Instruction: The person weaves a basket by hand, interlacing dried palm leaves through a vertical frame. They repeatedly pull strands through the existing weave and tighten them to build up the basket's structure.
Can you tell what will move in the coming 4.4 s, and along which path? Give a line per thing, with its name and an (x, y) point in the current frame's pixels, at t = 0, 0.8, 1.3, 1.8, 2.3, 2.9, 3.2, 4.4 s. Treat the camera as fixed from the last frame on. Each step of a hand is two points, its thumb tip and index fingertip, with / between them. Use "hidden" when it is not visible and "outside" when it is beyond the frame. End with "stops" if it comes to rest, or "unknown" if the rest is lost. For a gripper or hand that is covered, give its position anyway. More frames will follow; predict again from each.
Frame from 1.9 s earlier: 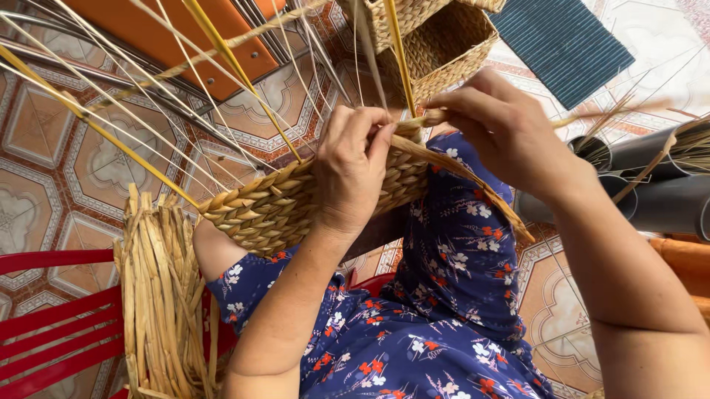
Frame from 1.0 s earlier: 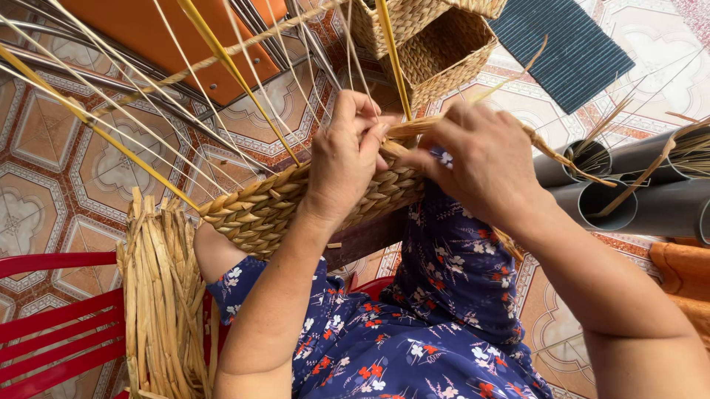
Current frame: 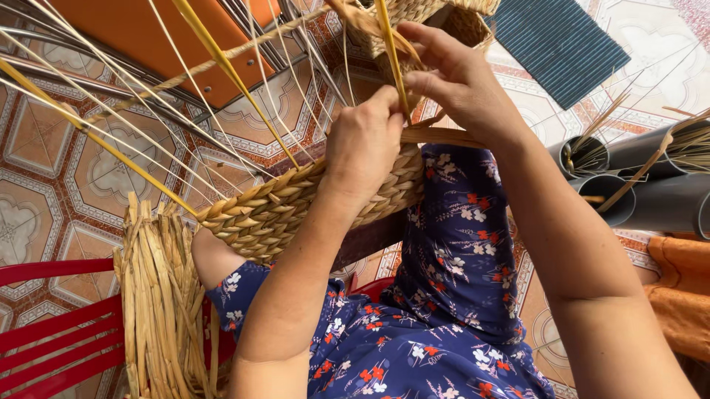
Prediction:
long thick dried leaf strand: (472, 139) (491, 154) (488, 137) (403, 81) (356, 75) (327, 84) (222, 114) (308, 300)
shorter tapered dried leaf strand: (372, 24) (292, 80) (300, 66) (298, 82) (306, 94) (378, 209) (371, 211) (349, 57)
left hand: (400, 112)/(399, 111) (407, 112)/(404, 105) (401, 112)/(399, 107) (380, 111)/(379, 103) (386, 83)/(367, 62) (379, 167)/(356, 148) (313, 195)/(316, 187) (367, 130)/(373, 103)
right hand: (415, 74)/(404, 43) (447, 115)/(434, 93) (429, 137)/(419, 115) (401, 99)/(409, 77) (404, 131)/(388, 103) (397, 123)/(393, 98) (402, 130)/(398, 94) (393, 112)/(393, 102)

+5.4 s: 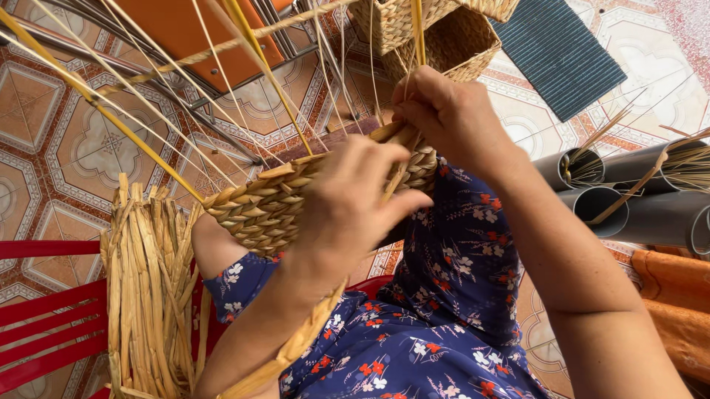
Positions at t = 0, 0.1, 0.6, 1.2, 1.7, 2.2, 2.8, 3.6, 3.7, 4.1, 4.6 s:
long thick dried leaf strand: (322, 310) (321, 321) (338, 326) (298, 291) (299, 292) (314, 314) (276, 293) (237, 214) (120, 157) (319, 185) (182, 153)
shorter tapered dried leaf strand: (300, 164) (303, 166) (303, 159) (333, 150) (342, 146) (290, 122) (351, 156) (358, 141) (253, 155) (369, 146) (353, 187)
left hand: (407, 190)/(386, 158) (416, 184)/(401, 154) (432, 158)/(425, 146) (351, 143)/(344, 143) (358, 140)/(349, 136) (391, 160)/(372, 142) (355, 158)/(361, 136) (285, 118)/(330, 131) (319, 123)/(353, 119) (368, 86)/(378, 94) (327, 156)/(279, 105)
right hand: (400, 105)/(403, 103) (404, 114)/(398, 106) (405, 119)/(402, 102) (417, 109)/(409, 90) (407, 121)/(400, 69) (400, 115)/(402, 107) (393, 146)/(383, 117) (393, 127)/(396, 113) (393, 121)/(395, 108) (403, 107)/(401, 103) (385, 128)/(378, 107)

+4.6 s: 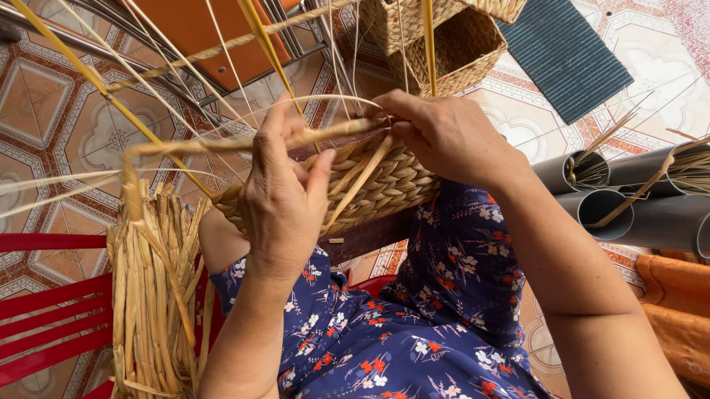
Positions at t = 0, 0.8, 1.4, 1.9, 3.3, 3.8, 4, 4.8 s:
long thick dried leaf strand: (189, 147) (243, 172) (201, 224) (233, 198) (247, 197) (251, 191) (247, 191) (198, 177)
shorter tapered dried leaf strand: (357, 186) (370, 182) (364, 181) (372, 150) (382, 77) (317, 118) (341, 137) (347, 146)
left hand: (333, 154)/(287, 102) (319, 210)/(306, 207) (176, 246)/(171, 235) (366, 159)/(364, 126) (370, 104)/(372, 111) (354, 151)/(349, 119) (331, 154)/(327, 142) (323, 161)/(307, 138)
right hand: (391, 128)/(384, 106) (423, 54)/(418, 57) (400, 118)/(398, 104) (407, 103)/(410, 93) (389, 115)/(387, 102) (376, 119)/(369, 115) (371, 122)/(379, 111) (362, 147)/(356, 125)

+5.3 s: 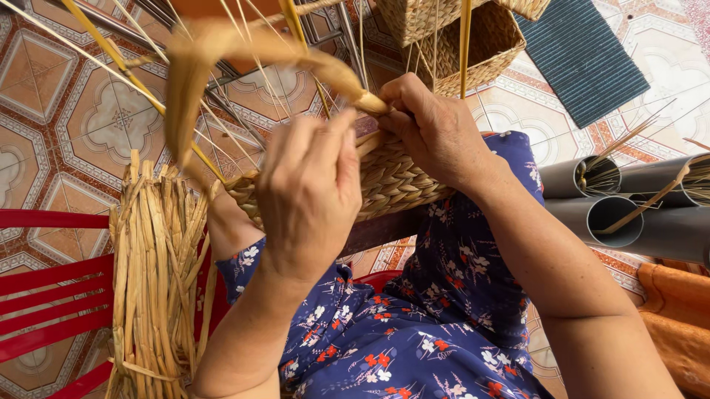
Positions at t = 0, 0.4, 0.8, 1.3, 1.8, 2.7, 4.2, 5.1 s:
long thick dried leaf strand: (211, 44) (404, 150) (247, 164) (278, 233) (245, 187) (273, 235) (226, 113) (312, 99)
shorter tapered dried leaf strand: (366, 144) (359, 166) (345, 180) (364, 152) (340, 130) (291, 86) hidden (327, 199)
left hand: (352, 133)/(339, 100) (352, 101)/(378, 97) (301, 195)/(217, 101) (385, 177)/(346, 156) (344, 141)/(343, 138) (341, 156)/(339, 136) (342, 180)/(324, 167) (315, 123)/(310, 98)
right hand: (383, 115)/(389, 100) (387, 112)/(393, 99) (374, 127)/(370, 113) (378, 102)/(384, 88) (368, 151)/(360, 125) (352, 128)/(356, 123) (342, 128)/(349, 115) (345, 126)/(349, 120)

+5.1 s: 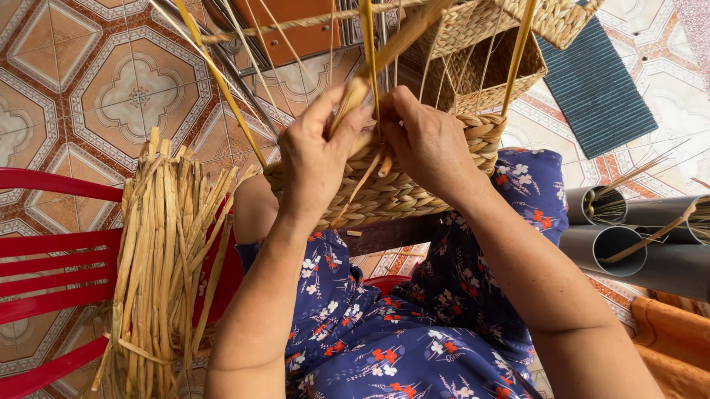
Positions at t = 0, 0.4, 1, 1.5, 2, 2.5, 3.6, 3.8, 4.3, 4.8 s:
woven basket with upright frame: (380, 175) (379, 175) (378, 178) (388, 178) (390, 176) (389, 173) (398, 175) stops
long thick dried leaf strand: (361, 89) (310, 180) (262, 184) (240, 206) (249, 246) (335, 246) (343, 234) stops
shorter tapered dried leaf strand: (357, 188) (356, 189) (358, 187) (355, 150) (352, 110) hidden hidden hidden hidden hidden
flat dried leaf strand with thin tip: hidden hidden hidden hidden hidden hidden hidden (151, 251) (155, 240) (233, 268)
left hand: (362, 111)/(358, 88) (311, 192)/(309, 172) (327, 203)/(320, 206) (356, 153)/(343, 141) (358, 136)/(354, 118) (347, 161)/(342, 139) (128, 215)/(123, 212) (157, 226)/(155, 224) (170, 216)/(166, 216) (257, 275)/(255, 242)
right hand: (385, 119)/(390, 114) (389, 115)/(388, 108) (392, 113)/(385, 101) (372, 157)/(363, 132) (377, 138)/(375, 129) (359, 140)/(359, 134) (440, 116)/(436, 98) (475, 134)/(464, 134) (463, 154)/(455, 156) (369, 252)/(372, 227)

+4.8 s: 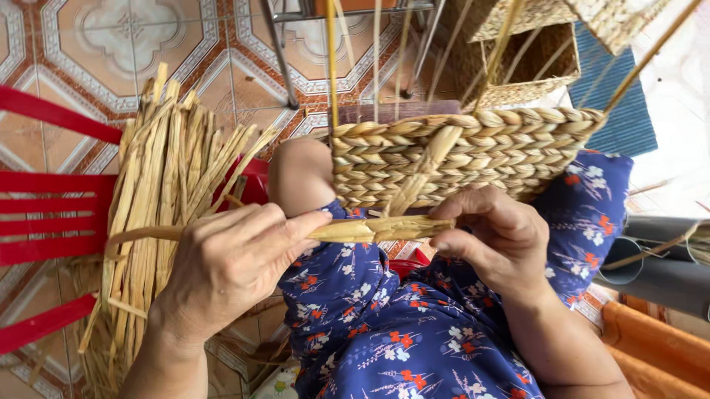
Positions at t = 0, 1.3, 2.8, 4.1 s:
long thick dried leaf strand: (405, 194) (396, 211) (334, 152) (218, 210)
flat dried leaf strand with thin tip: (288, 232) (304, 167) (284, 190) (248, 142)
left hand: (315, 244)/(324, 207) (446, 128)/(440, 115) (439, 75)/(438, 87) (391, 143)/(388, 119)
right hand: (439, 236)/(444, 210) (466, 146)/(472, 138) (446, 106)/(446, 98) (402, 137)/(403, 111)

